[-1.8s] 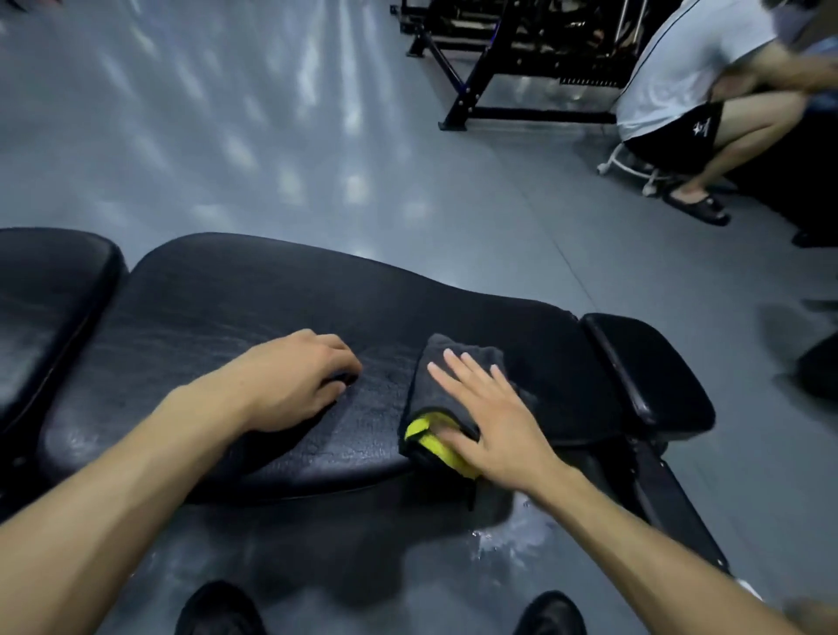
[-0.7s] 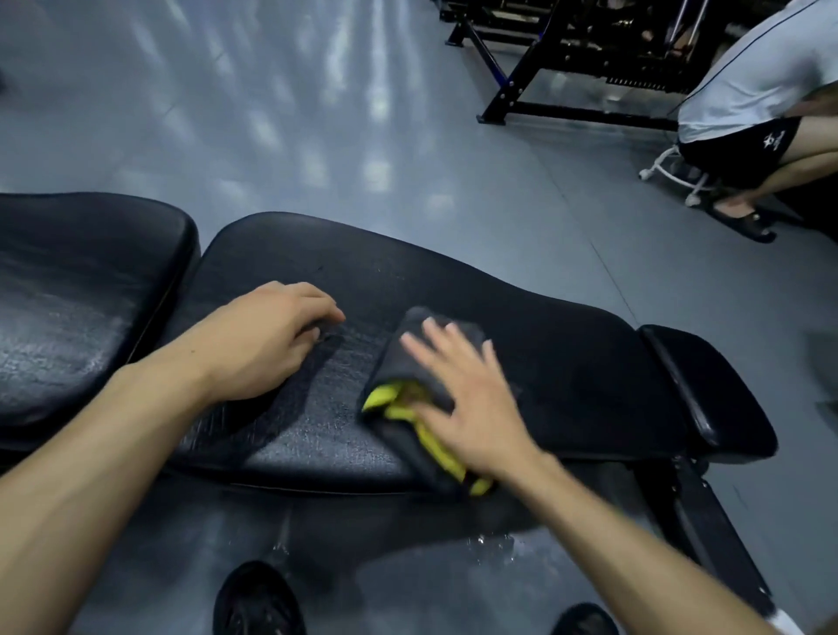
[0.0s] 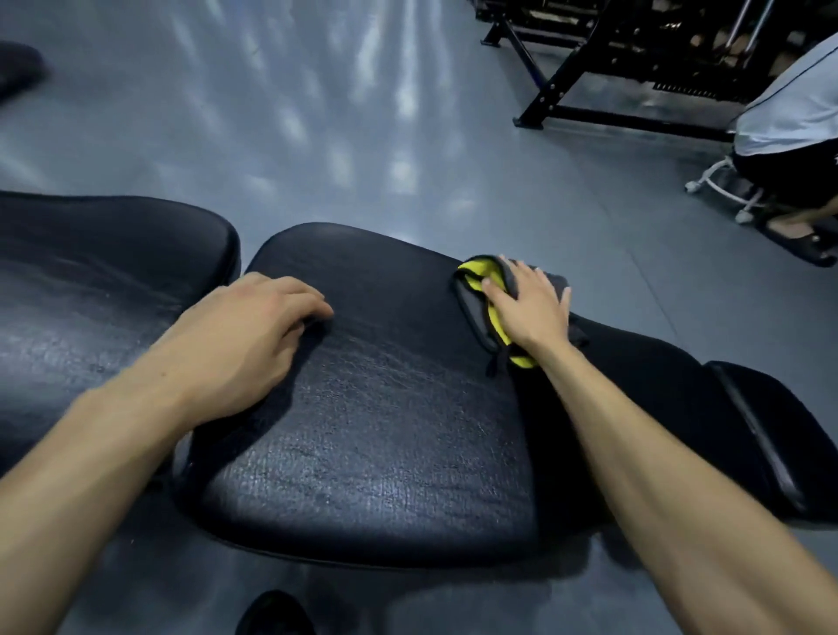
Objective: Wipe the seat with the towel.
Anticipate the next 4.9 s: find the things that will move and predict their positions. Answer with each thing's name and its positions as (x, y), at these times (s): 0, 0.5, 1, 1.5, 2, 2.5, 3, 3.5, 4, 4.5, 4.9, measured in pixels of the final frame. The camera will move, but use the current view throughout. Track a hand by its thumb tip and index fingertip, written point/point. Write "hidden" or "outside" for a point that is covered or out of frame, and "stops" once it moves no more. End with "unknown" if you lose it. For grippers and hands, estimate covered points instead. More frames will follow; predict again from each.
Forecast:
dark grey and yellow towel: (508, 312) (412, 336) (347, 343) (280, 438) (280, 496) (591, 484) (232, 432) (118, 279) outside outside outside
left hand: (290, 331)/(329, 318) (245, 313)/(286, 289) (160, 325)/(217, 291) (83, 325)/(151, 283) (99, 408)/(181, 354) outside/(75, 483) outside outside outside outside outside
right hand: (486, 278)/(502, 256) (392, 332)/(387, 271) (324, 337)/(311, 269) (277, 469)/(223, 391) (219, 558)/(211, 438) (553, 475)/(567, 414) (185, 479)/(151, 378) (50, 289)/(60, 216) outside outside outside

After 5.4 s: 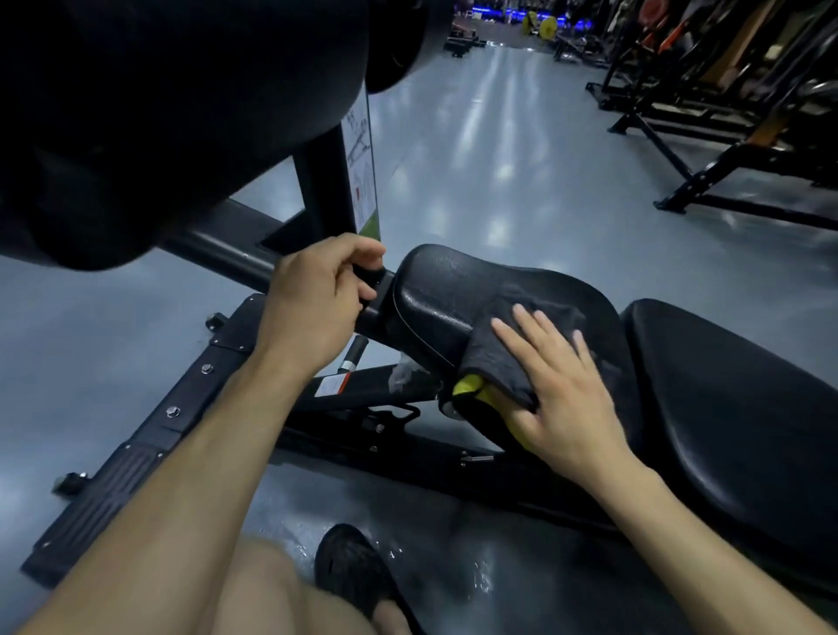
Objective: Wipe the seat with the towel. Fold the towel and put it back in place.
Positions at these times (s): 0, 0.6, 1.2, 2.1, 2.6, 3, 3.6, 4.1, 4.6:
dark grey and yellow towel: (517, 360) (424, 286) (412, 355) (657, 523) (651, 513) (625, 491) (683, 379) (726, 413) (782, 391)
left hand: (339, 267)/(382, 249) (300, 260)/(338, 243) (292, 269)/(332, 252) (552, 459)/(556, 475) (500, 519)/(545, 516) (586, 490)/(582, 464) (521, 431)/(536, 404) (635, 392)/(619, 325) (572, 410)/(561, 407)
right hand: (494, 395)/(497, 321) (404, 284)/(401, 241) (359, 362)/(380, 362) (714, 456)/(712, 474) (696, 423)/(689, 398) (691, 401)/(664, 373) (725, 236)/(714, 239) (724, 204)/(710, 201) outside

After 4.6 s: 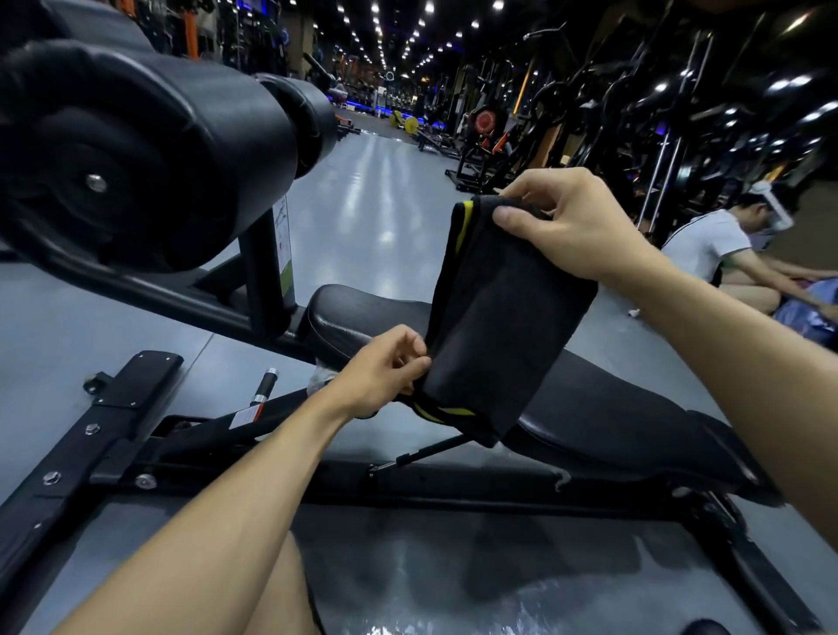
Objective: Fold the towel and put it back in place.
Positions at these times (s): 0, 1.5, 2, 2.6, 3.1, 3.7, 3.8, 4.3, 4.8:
dark grey and yellow towel: (500, 321) (428, 345) (421, 342) (413, 334) (424, 340) (418, 342) (413, 343) (410, 342) (434, 327)
left hand: (427, 360)/(421, 359) (385, 312)/(373, 320) (384, 305)/(383, 303) (377, 310)/(353, 322) (371, 326)/(367, 313) (360, 314)/(354, 289) (360, 313)/(352, 289) (356, 298)/(353, 284) (384, 284)/(384, 269)
right hand: (496, 209)/(499, 211) (381, 311)/(407, 325) (390, 304)/(394, 308) (416, 281)/(420, 291) (397, 308)/(405, 311) (364, 308)/(375, 313) (367, 301)/(374, 308) (370, 309)/(368, 295) (400, 281)/(393, 274)

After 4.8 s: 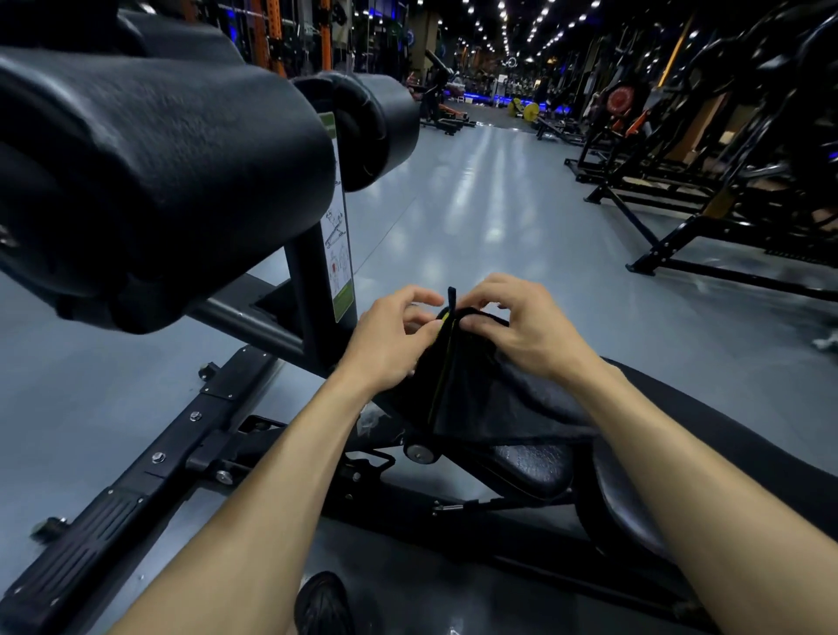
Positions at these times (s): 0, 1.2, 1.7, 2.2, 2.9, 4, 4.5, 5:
dark grey and yellow towel: (504, 386) (537, 273) (579, 99) outside outside outside outside outside
left hand: (443, 324)/(445, 304) (494, 208)/(508, 178) (526, 94)/(531, 71) outside outside outside outside outside
right hand: (464, 321)/(455, 312) (587, 162)/(589, 138) (600, 49)/(599, 15) outside outside outside outside outside

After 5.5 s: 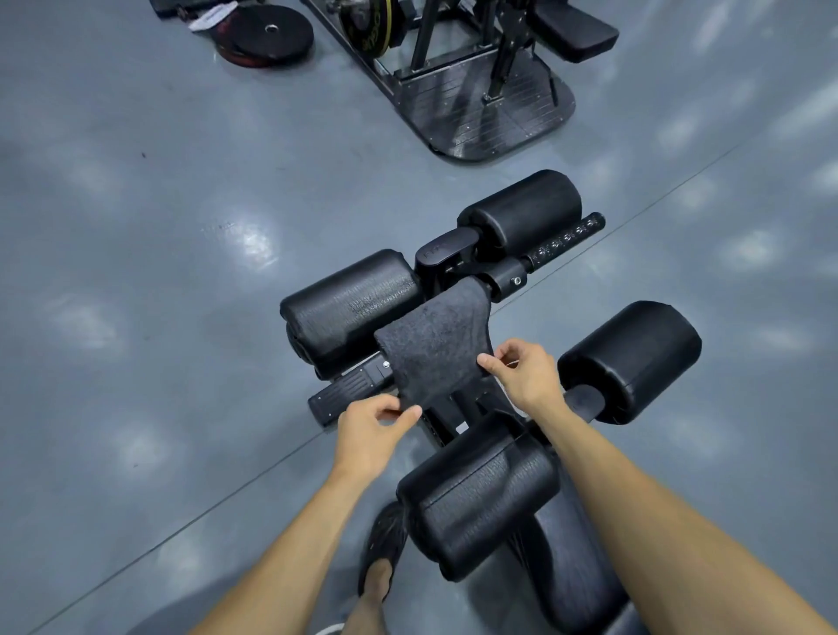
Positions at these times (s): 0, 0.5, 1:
left hand: (417, 407)/(406, 422) (410, 397)/(389, 393) (378, 334)/(376, 337)
right hand: (480, 356)/(497, 368) (470, 330)/(468, 320) (485, 321)/(488, 318)

